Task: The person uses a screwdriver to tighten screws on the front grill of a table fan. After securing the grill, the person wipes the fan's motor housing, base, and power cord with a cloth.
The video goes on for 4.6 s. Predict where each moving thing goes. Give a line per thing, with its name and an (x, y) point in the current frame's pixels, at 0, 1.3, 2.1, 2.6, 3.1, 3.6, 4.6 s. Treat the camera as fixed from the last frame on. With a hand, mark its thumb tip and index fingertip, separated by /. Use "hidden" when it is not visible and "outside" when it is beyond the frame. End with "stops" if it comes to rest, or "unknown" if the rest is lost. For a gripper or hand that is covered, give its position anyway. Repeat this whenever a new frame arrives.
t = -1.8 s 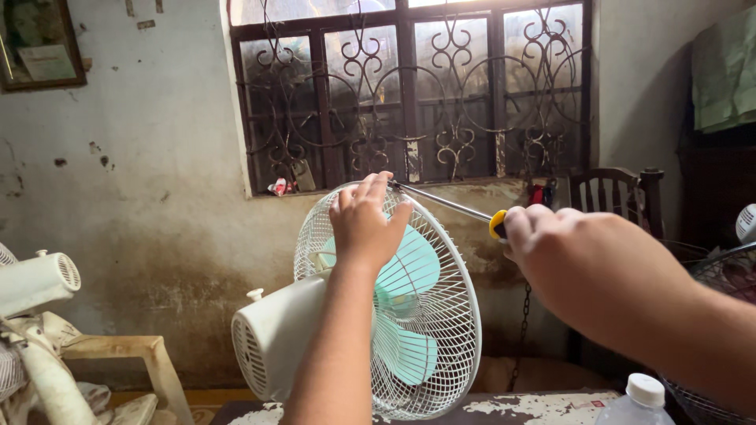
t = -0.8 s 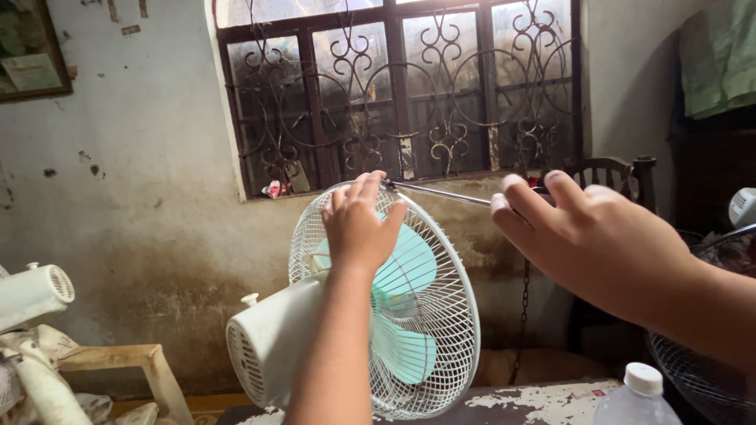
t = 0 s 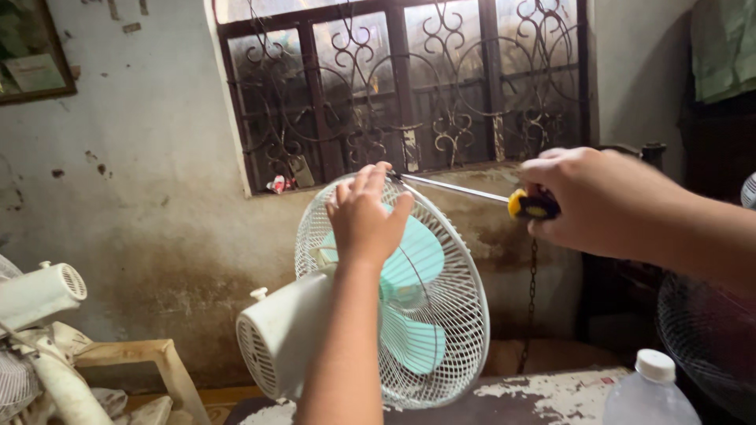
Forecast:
yellow and black screwdriver: (520, 204) (520, 213) (508, 203) (518, 198) (510, 201) (513, 208) (519, 225)
right hand: (532, 232)/(537, 204) (531, 250)/(532, 219) (507, 224)/(536, 232) (546, 217)/(556, 193) (532, 222)/(552, 221) (516, 228)/(533, 222) (503, 209)/(516, 252)

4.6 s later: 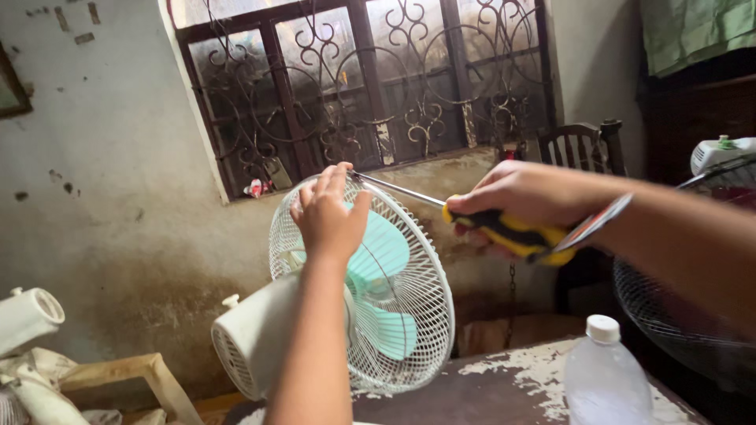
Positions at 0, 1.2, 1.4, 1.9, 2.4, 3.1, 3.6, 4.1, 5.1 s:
white table fan with mint blades: (348, 297) (348, 311) (348, 311) (340, 317) (330, 331) (335, 330) (337, 319) (339, 329) (336, 316)
yellow and black screwdriver: (463, 215) outside stops
grey-brown wiping cloth: hidden outside outside outside outside outside outside outside (340, 297)
left hand: (368, 193)/(347, 165) (340, 424)/(298, 397) (342, 404)/(301, 382) (358, 378)/(330, 359) (349, 389)/(303, 394) (345, 402)/(327, 399) (356, 400)/(335, 410) outside (360, 355)/(280, 313)
right hand: (449, 200)/(466, 240) outside/(484, 422) outside outside outside outside outside outside (354, 334)/(335, 301)

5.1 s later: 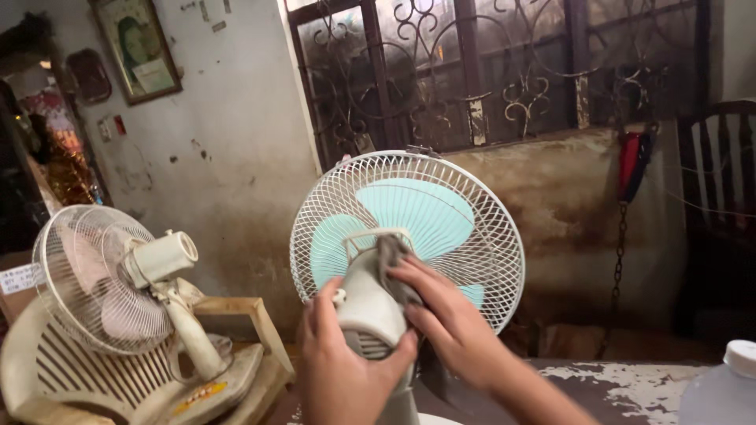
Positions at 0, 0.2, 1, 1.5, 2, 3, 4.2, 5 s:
white table fan with mint blades: (390, 283) (383, 277) (405, 271) (404, 284) (411, 286) (398, 293) (391, 300) (408, 294)
grey-brown wiping cloth: (399, 269) (384, 245) (355, 291) (383, 274) (373, 283) (394, 259) (387, 281) (424, 308)
left hand: (415, 331)/(336, 275) (409, 334)/(336, 275) (404, 353)/(334, 257) (400, 346)/(336, 260) (401, 345)/(341, 258) (408, 338)/(340, 259) (406, 337)/(339, 259) (389, 295)/(364, 250)
right hand: (410, 308)/(394, 272) (359, 270)/(351, 262) (401, 320)/(368, 302) (412, 318)/(381, 282) (400, 322)/(381, 300) (420, 289)/(389, 268) (424, 317)/(390, 297) (444, 351)/(425, 320)

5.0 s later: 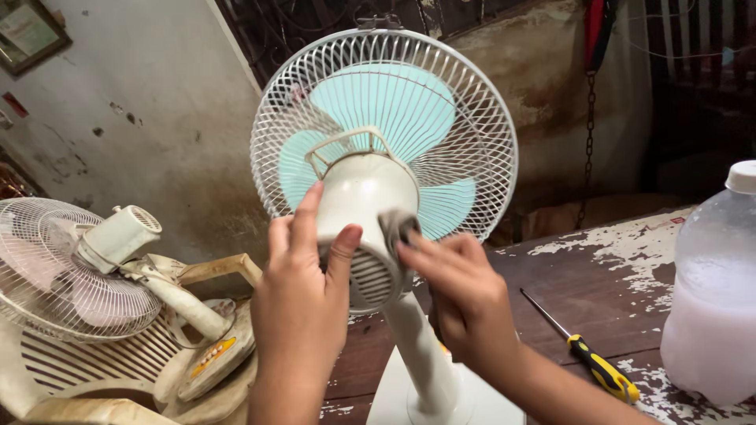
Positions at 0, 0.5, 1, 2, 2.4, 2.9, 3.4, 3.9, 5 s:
white table fan with mint blades: (378, 218) (376, 203) (365, 219) (374, 213) (369, 216) (406, 308) stops
grey-brown wiping cloth: (402, 234) (481, 279) (485, 371) (444, 294) (440, 283) (493, 386) outside (423, 390) (422, 420)
white power cord: hidden hidden hidden hidden hidden (445, 397) (427, 402) (431, 423) outside
left hand: (357, 225)/(319, 181) (407, 202)/(386, 163) (437, 363)/(381, 330) (435, 304)/(411, 298) (432, 299)/(403, 291) outside/(444, 422) outside outside outside
right hand: (431, 274)/(404, 245) (483, 257)/(468, 218) (482, 392)/(482, 345) (446, 321)/(440, 294) (439, 308)/(436, 286) (509, 366)/(493, 362) (462, 404)/(438, 408) (426, 362)/(416, 362) (430, 412)/outside

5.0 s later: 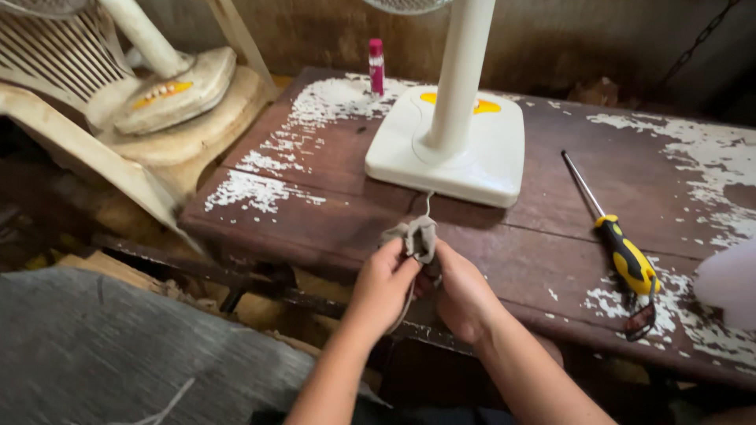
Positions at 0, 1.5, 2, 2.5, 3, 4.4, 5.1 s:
grey-brown wiping cloth: (416, 242) (408, 248) (404, 251) (410, 351) (635, 305) (542, 416) (506, 424)
white power cord: (413, 266) (404, 300) (406, 309) (426, 272) (511, 228) (537, 302) (519, 307)
left hand: (421, 257)/(425, 254) (414, 285)/(408, 277) (415, 292)/(406, 290) (400, 268)/(408, 281) outside/(515, 404) outside outside
right hand: (428, 238)/(411, 250) (421, 246)/(407, 250) (420, 254)/(404, 257) (430, 354)/(405, 348) (655, 286)/(618, 256) (569, 400)/(536, 402) (531, 407)/(506, 417)

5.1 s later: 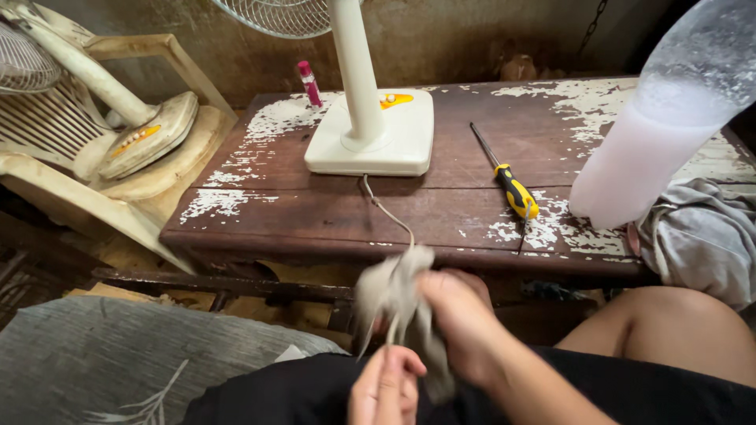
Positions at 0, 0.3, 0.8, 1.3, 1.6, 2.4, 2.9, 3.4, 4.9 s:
grey-brown wiping cloth: (399, 301) (408, 309) (397, 308) (402, 264) (367, 301) (376, 239) (392, 264) (375, 259) (409, 392)
white power cord: (405, 230) (404, 241) (392, 274) (389, 288) (390, 300) (384, 268) (384, 272) (381, 266) (378, 274)
left hand: (391, 358)/(415, 376) (411, 376)/(420, 404) (386, 399)/(396, 421) (401, 414)/outside (408, 413)/(417, 424) (382, 274)/(388, 300) (382, 277)/(386, 303) (378, 276)/(384, 302) (383, 276)/(392, 268)
right hand: (414, 287)/(399, 296) (416, 282)/(400, 289) (409, 279)/(393, 283) (408, 238)/(396, 244) (381, 269)/(370, 279) (389, 218)/(382, 225) (389, 239)/(384, 251) (385, 237)/(378, 254) (425, 393)/(406, 397)

